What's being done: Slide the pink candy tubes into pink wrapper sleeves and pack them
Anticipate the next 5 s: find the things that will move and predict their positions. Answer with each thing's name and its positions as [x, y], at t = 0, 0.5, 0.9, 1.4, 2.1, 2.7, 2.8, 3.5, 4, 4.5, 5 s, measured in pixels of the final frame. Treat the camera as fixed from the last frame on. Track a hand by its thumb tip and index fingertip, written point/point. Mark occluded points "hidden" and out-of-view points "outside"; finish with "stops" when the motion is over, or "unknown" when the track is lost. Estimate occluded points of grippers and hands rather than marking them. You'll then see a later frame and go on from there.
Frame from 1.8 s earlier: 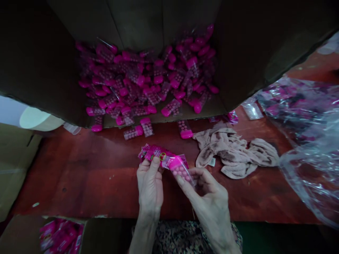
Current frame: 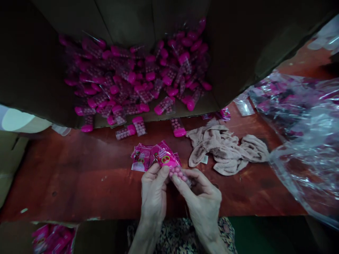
clear candy tube with pink cap: [176, 171] [174, 172] [169, 173] [173, 170] [169, 171] [168, 174] [168, 175] [156, 191] outside outside outside
pink printed wrapper sleeve: [166, 157] [163, 157] [159, 158] [166, 155] [159, 157] [157, 160] [157, 159] [150, 182] [127, 235] outside outside
left hand: [168, 164]/[165, 166] [165, 165]/[167, 167] [164, 165]/[163, 168] [168, 168]/[167, 165] [161, 164]/[166, 164] [163, 171]/[166, 166] [163, 169]/[166, 165] [156, 206]/[163, 206] outside/[152, 243] outside outside
right hand: [174, 178]/[177, 175] [170, 178]/[173, 175] [168, 179]/[170, 177] [169, 177]/[173, 175] [166, 178]/[170, 176] [164, 182]/[168, 178] [166, 182]/[169, 176] [164, 207]/[156, 213] outside outside outside

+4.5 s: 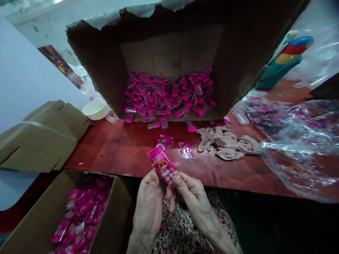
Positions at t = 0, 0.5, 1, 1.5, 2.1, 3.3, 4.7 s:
clear candy tube with pink cap: [166, 171] [171, 181] [172, 175] [175, 175] [167, 172] [163, 160] [172, 153]
pink printed wrapper sleeve: [160, 160] [165, 166] [166, 163] [170, 170] [163, 168] [161, 158] [172, 151]
left hand: [163, 168]/[174, 168] [167, 172]/[182, 176] [170, 166]/[179, 162] [172, 175]/[178, 163] [167, 171]/[175, 165] [158, 155]/[162, 150] [172, 150]/[176, 147]
right hand: [172, 176]/[167, 189] [170, 190]/[164, 201] [179, 181]/[169, 187] [180, 186]/[172, 186] [169, 180]/[165, 191] [168, 171]/[171, 156] [174, 163]/[178, 149]

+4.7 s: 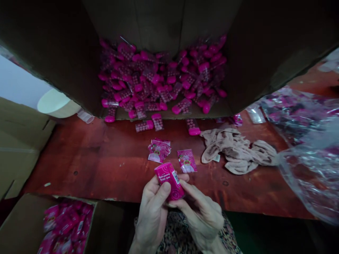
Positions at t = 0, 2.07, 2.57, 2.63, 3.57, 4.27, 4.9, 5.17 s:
clear candy tube with pink cap: [193, 127] [193, 127] [193, 127] [193, 127] [193, 127] [193, 127] [191, 128] [182, 141]
pink printed wrapper sleeve: [187, 161] [187, 161] [187, 161] [187, 161] [182, 162] [183, 161] [159, 151] [155, 151]
right hand: [174, 199]/[180, 179] [232, 149]/[229, 144] [241, 141]/[231, 145] [241, 138]/[231, 145] [194, 167]/[189, 166] [196, 165]/[189, 169] [202, 136]/[192, 125] [185, 143]/[184, 138]

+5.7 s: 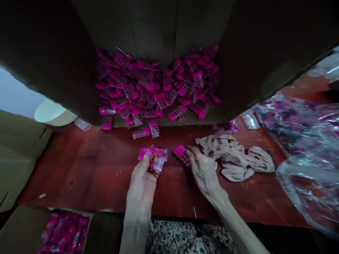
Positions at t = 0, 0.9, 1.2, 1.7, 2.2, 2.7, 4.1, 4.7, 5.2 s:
clear candy tube with pink cap: [183, 155] [193, 150] [193, 155] [193, 169] [184, 176] [190, 173] [194, 182] [194, 180] [191, 180]
pink printed wrapper sleeve: [153, 159] [160, 163] [158, 165] [161, 161] [168, 158] [177, 155] [181, 161] [185, 161] [179, 160]
left hand: [148, 155]/[148, 154] [156, 155]/[156, 158] [155, 153]/[156, 155] [159, 153]/[159, 153] [166, 152]/[166, 154] [186, 162]/[178, 153] [194, 174]/[195, 173] [191, 171]/[196, 168] [185, 165]/[192, 165]
right hand: [186, 151]/[183, 149] [193, 156]/[193, 147] [195, 158]/[194, 153] [194, 175]/[197, 165] [187, 182]/[189, 170] [191, 181]/[194, 169] [196, 187]/[200, 177] [194, 186]/[200, 174] [192, 186]/[196, 173]

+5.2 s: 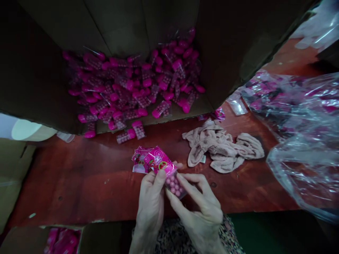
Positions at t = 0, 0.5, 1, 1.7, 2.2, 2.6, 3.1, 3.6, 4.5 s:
clear candy tube with pink cap: [173, 181] [172, 181] [171, 179] [179, 186] [178, 180] [181, 176] [174, 176] [175, 180] [175, 183]
pink printed wrapper sleeve: [160, 162] [160, 163] [159, 162] [165, 168] [166, 162] [168, 160] [165, 161] [166, 169] [171, 181]
left hand: [165, 168]/[174, 165] [165, 168]/[174, 163] [157, 165]/[170, 161] [174, 175]/[186, 175] [169, 170]/[180, 164] [173, 169]/[183, 162] [168, 168]/[178, 164] [170, 174]/[180, 171] [180, 190]/[185, 185]
right hand: [175, 188]/[176, 175] [175, 188]/[174, 176] [174, 187]/[174, 174] [176, 195]/[174, 181] [175, 189]/[172, 176] [181, 183]/[181, 164] [175, 185]/[176, 164] [174, 188]/[178, 172] [179, 196]/[185, 188]

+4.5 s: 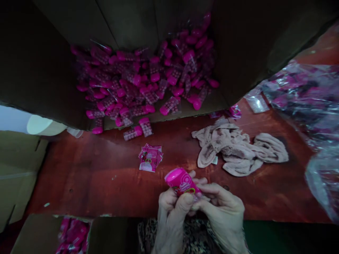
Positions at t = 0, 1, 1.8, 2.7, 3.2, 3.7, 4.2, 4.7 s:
pink printed wrapper sleeve: [148, 161] [148, 161] [150, 163] [156, 169] [160, 171] [174, 166] [169, 175] [156, 170]
pink printed wrapper sleeve: hidden hidden hidden [147, 173] [145, 173] [145, 163] [139, 161] [139, 161]
left hand: [192, 192]/[197, 187] [131, 195]/[133, 186] [146, 165]/[143, 168] [152, 175]/[151, 175] [150, 170]/[149, 165] [142, 161]/[140, 160] [166, 168]/[165, 168] [154, 165]/[153, 163]
right hand: [190, 199]/[197, 191] [223, 148]/[223, 149] [232, 144]/[225, 146] [159, 180]/[161, 168] [170, 170]/[165, 176] [177, 165]/[176, 169] [169, 180]/[168, 177] [166, 174]/[164, 169]

